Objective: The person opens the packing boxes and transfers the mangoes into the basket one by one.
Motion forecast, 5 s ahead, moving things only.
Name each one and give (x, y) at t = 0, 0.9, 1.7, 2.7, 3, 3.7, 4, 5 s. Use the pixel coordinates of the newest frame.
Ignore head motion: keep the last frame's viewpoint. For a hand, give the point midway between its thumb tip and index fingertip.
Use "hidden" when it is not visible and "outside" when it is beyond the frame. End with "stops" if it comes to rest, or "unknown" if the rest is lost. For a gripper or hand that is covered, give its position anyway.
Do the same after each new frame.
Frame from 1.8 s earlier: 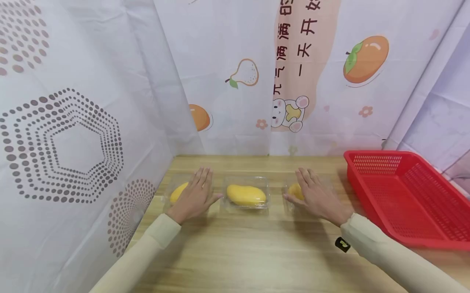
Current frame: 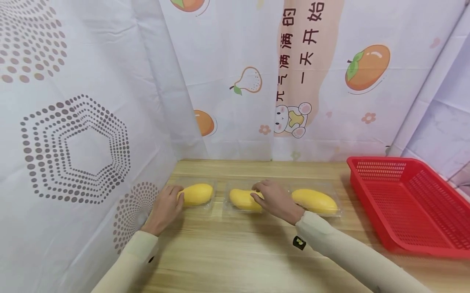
left hand: (179, 194) (163, 198) (162, 203) (166, 206) (166, 208) (164, 212) stops
right hand: (250, 196) (210, 197) (188, 203) (175, 207) (170, 210) (164, 211) stops

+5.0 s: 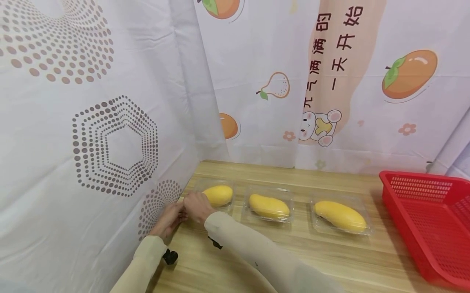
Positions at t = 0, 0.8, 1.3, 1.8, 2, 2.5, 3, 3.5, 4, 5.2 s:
right hand: (186, 208) (186, 207) (186, 206) (186, 204) (184, 203) (185, 206) (196, 204) (205, 207) (211, 208) (210, 209)

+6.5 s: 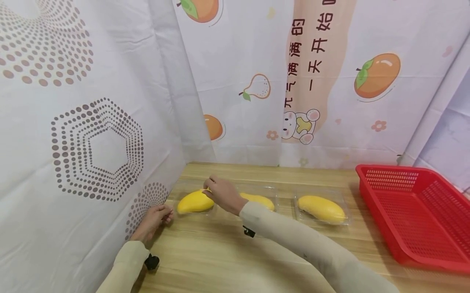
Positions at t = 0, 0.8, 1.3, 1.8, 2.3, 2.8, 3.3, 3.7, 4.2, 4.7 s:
right hand: (201, 193) (210, 178) (215, 171) (218, 170) (221, 178) (223, 182) stops

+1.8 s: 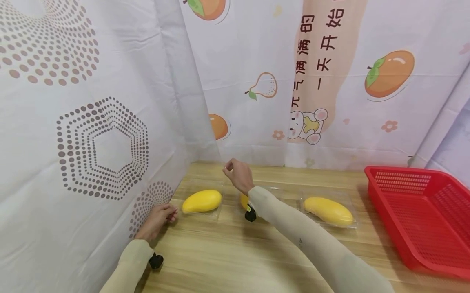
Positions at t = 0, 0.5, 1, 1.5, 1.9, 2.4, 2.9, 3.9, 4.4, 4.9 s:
right hand: (222, 170) (225, 178) (227, 183) (228, 184) (225, 185) (226, 186) (227, 185) (206, 201) (206, 203) (205, 205)

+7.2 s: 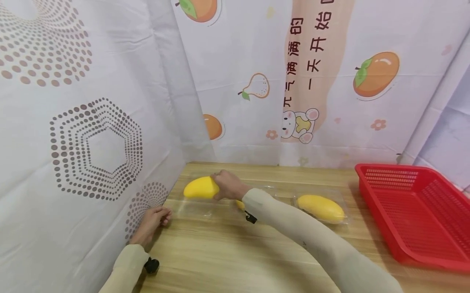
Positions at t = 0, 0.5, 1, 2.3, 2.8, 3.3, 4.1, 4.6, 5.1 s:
yellow mango: (203, 188) (213, 185) (223, 181) (255, 171) (270, 168) (280, 167) (297, 163) (310, 162) (322, 160)
right hand: (210, 191) (220, 189) (230, 186) (262, 177) (277, 173) (287, 173) (306, 171) (318, 170) (326, 164)

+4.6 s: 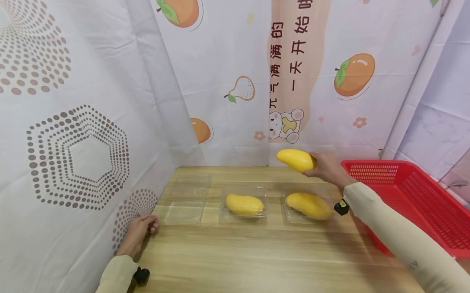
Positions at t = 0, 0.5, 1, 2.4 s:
yellow mango: (297, 160) (307, 158) (324, 159) (370, 167)
right hand: (304, 168) (312, 163) (331, 167) (379, 177)

